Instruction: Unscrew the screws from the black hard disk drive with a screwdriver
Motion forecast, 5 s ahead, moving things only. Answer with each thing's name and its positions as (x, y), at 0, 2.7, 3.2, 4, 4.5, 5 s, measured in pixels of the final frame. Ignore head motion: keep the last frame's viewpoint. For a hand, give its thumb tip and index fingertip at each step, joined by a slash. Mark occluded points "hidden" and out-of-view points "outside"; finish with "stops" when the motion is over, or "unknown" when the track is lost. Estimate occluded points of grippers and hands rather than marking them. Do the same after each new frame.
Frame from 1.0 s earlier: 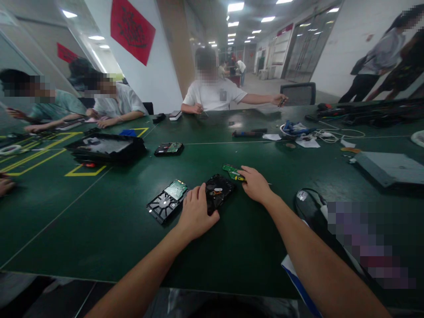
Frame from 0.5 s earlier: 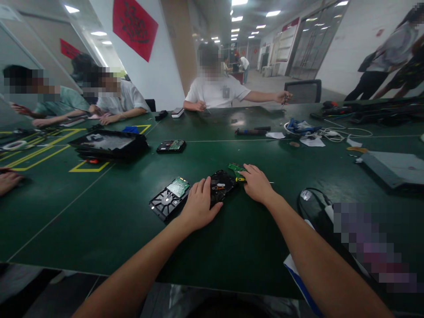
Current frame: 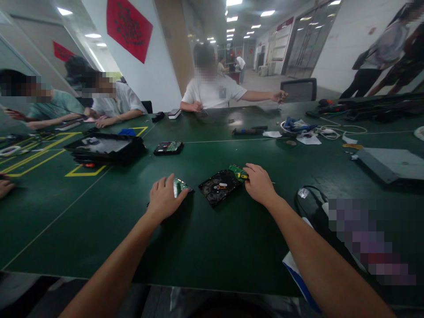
black hard drive with ribbed casing: (170, 197) hidden hidden (79, 211) stops
green circuit board: (179, 186) hidden hidden (104, 184) stops
yellow and black screwdriver: (246, 177) (252, 175) (256, 172) (253, 168) hidden hidden
right hand: (248, 179)/(243, 168) (254, 177)/(248, 169) (254, 174)/(254, 170) (250, 169)/(253, 157) (243, 173)/(245, 163) (244, 179)/(248, 166)

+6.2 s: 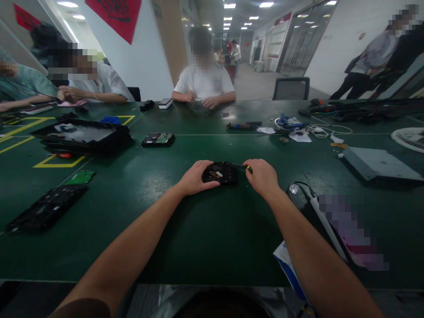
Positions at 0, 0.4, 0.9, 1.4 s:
green circuit board: (238, 168) (244, 162) (237, 171) (230, 175)
yellow and black screwdriver: (250, 169) (263, 163) (255, 170) (248, 174)
left hand: (218, 184)/(215, 163) (224, 187)/(223, 164) (223, 189)/(221, 165) (226, 190)/(228, 170)
right hand: (248, 168)/(243, 164) (251, 161)/(253, 154) (242, 170)/(243, 167) (236, 175)/(238, 168)

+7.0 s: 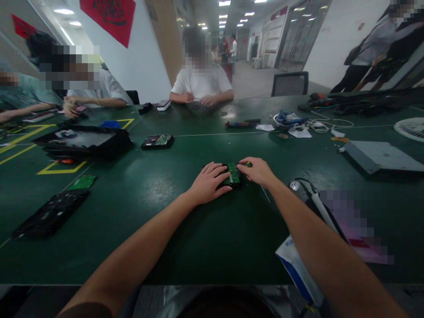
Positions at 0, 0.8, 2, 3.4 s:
left hand: (230, 189)/(232, 174) (227, 190)/(228, 173) (223, 186)/(224, 176) (223, 183)/(224, 182)
right hand: (237, 165)/(239, 163) (237, 171)/(238, 165) (235, 172)/(238, 160) (233, 174)/(236, 168)

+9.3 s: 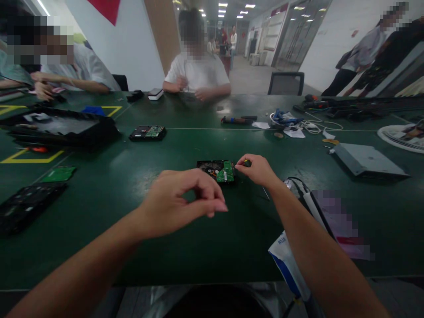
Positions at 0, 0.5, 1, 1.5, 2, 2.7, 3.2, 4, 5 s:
black hard disk drive: (216, 171) (219, 172) (218, 180) (215, 187) (217, 187) (223, 186) (222, 184) stops
yellow and black screwdriver: (248, 164) (250, 172) (250, 169) (246, 172) (248, 174) (243, 175) (242, 175) (251, 149) (244, 151)
right hand: (238, 166)/(238, 166) (240, 178)/(240, 178) (239, 171)/(239, 171) (234, 176)/(234, 176) (235, 179)/(237, 178) (230, 179)/(230, 179) (228, 179)/(231, 179) (244, 152)/(249, 137) (241, 158)/(247, 136)

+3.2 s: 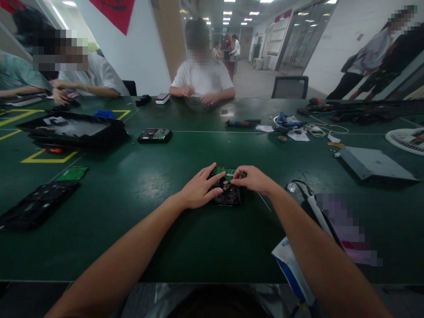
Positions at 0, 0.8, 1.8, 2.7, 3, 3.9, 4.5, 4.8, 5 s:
black hard disk drive: (226, 185) (228, 185) (228, 183) (229, 179) (230, 182) (230, 180) (217, 179) (221, 174) (222, 173)
green circuit board: (225, 174) (229, 174) (226, 171) (221, 173) (220, 174) (217, 178) (208, 182) (219, 181) (220, 181)
yellow and black screwdriver: (246, 177) (254, 152) (248, 154) (245, 152) (246, 150) (211, 163) (195, 164) stops
left hand: (222, 190)/(226, 173) (230, 204)/(230, 173) (220, 201)/(226, 172) (225, 177)/(222, 166) (236, 167)/(238, 137) (220, 168)/(219, 166) (206, 166)/(201, 171) (206, 163)/(204, 171) (206, 165)/(206, 173)
right hand: (232, 181)/(235, 181) (248, 155)/(253, 140) (245, 160)/(251, 139) (238, 159)/(251, 138) (237, 158)/(253, 138) (243, 181)/(248, 182) (238, 172)/(239, 171) (232, 171)/(234, 162) (227, 174)/(230, 163)

